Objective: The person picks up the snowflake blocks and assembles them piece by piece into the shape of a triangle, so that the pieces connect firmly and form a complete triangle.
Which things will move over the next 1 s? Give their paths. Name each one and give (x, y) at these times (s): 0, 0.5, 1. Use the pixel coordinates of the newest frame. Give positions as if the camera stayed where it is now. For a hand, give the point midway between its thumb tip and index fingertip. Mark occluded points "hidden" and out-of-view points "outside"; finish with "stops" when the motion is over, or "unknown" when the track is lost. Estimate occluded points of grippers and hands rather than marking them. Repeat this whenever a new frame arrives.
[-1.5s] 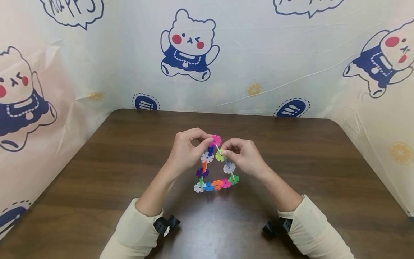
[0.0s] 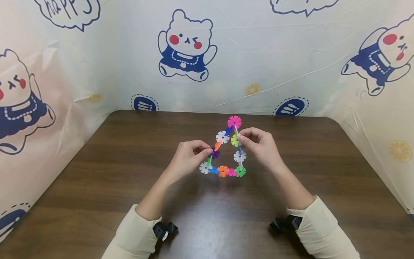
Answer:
colorful snowflake block triangle: (226, 152) (224, 143) (229, 150)
left hand: (205, 152) (205, 141) (210, 149)
right hand: (233, 137) (234, 145) (236, 150)

